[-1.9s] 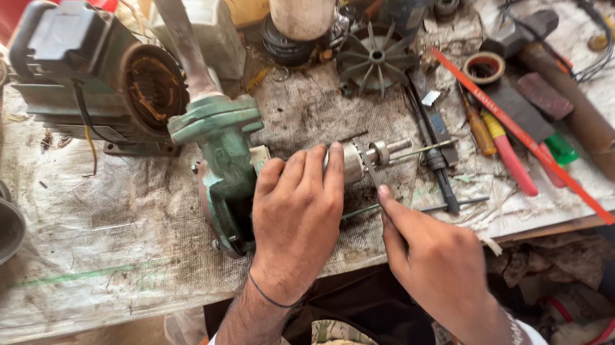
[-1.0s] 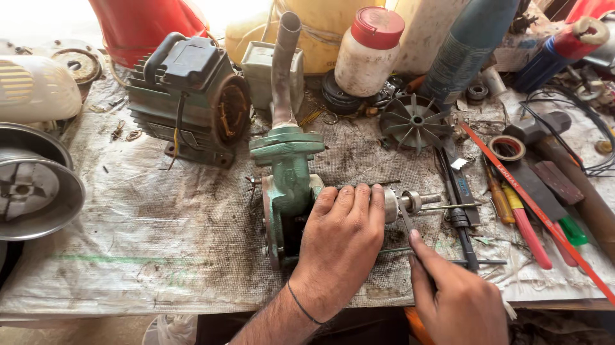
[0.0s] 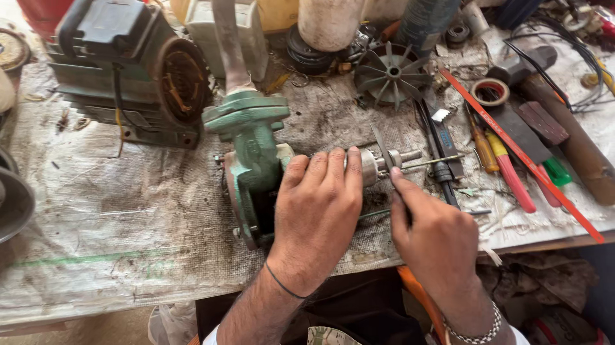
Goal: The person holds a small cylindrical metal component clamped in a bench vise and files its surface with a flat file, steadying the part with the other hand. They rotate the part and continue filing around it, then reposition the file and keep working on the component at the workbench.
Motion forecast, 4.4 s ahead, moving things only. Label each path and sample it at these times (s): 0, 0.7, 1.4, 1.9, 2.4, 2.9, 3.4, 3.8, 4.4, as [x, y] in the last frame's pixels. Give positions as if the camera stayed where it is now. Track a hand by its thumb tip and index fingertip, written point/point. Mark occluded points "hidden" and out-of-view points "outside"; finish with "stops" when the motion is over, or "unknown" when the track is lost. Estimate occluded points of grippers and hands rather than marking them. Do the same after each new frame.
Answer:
flat metal file with black and yellow handle: [389, 163] [387, 180] [373, 177] [377, 182] [378, 182] [383, 178] [418, 187] [427, 167] [408, 164]
left hand: [344, 187]/[348, 148] [344, 182]/[348, 161] [336, 190]/[339, 151] [332, 189]/[338, 148] [336, 189]/[343, 152] [338, 184]/[344, 150] [346, 177]/[354, 140] [345, 196]/[341, 148] [337, 196]/[326, 159]
right hand: [393, 202]/[393, 175] [390, 215]/[389, 182] [382, 214]/[381, 185] [382, 215]/[380, 182] [384, 223]/[382, 189] [386, 219]/[385, 191] [420, 202]/[419, 175] [449, 188]/[428, 170] [418, 193]/[420, 177]

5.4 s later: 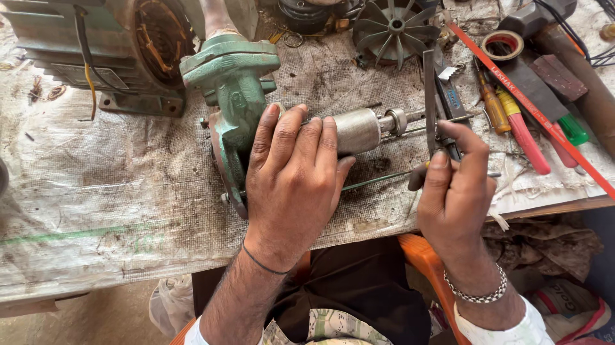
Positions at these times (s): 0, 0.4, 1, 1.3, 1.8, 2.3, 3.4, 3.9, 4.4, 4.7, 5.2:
flat metal file with black and yellow handle: [431, 125] [417, 131] [354, 156] [355, 157] [387, 136] [381, 158] [367, 159] [376, 158] stops
left hand: [344, 161]/[326, 120] [343, 159]/[323, 121] [372, 171]/[321, 116] [361, 153]/[325, 116] [352, 148]/[334, 116] [388, 177]/[393, 170] [368, 183]/[379, 164] [377, 181]/[384, 161] [376, 180]/[385, 156] stops
right hand: [440, 154]/[449, 127] [427, 153]/[430, 127] [383, 184]/[381, 156] [384, 185]/[383, 157] [407, 166]/[412, 136] [395, 191]/[419, 147] [550, 118]/[564, 103] [553, 85]/[554, 67] [546, 76]/[553, 53] [560, 88]/[544, 52] [534, 92]/[548, 46]

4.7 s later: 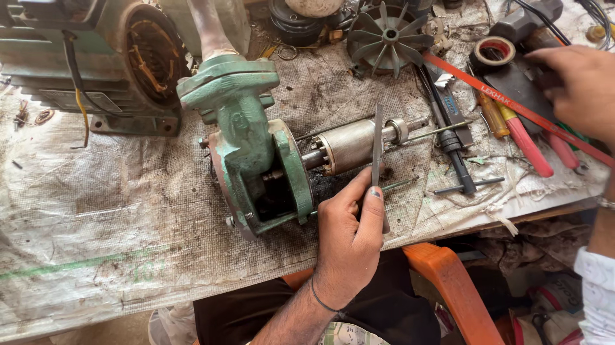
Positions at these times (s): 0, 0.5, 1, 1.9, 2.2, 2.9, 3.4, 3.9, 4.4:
reddish-brown sharpening stone: [550, 72] [544, 82] [405, 146] [395, 145] [396, 157] [397, 142] [402, 132] [399, 129] [397, 137]
right hand: [549, 88]/[531, 54] [526, 93]/[537, 49] [386, 159]/[393, 123] [381, 144]/[387, 128] [380, 151]/[386, 135] [381, 139]/[383, 112] [384, 132]/[386, 109] [382, 126]/[378, 106] [380, 138]/[377, 118]

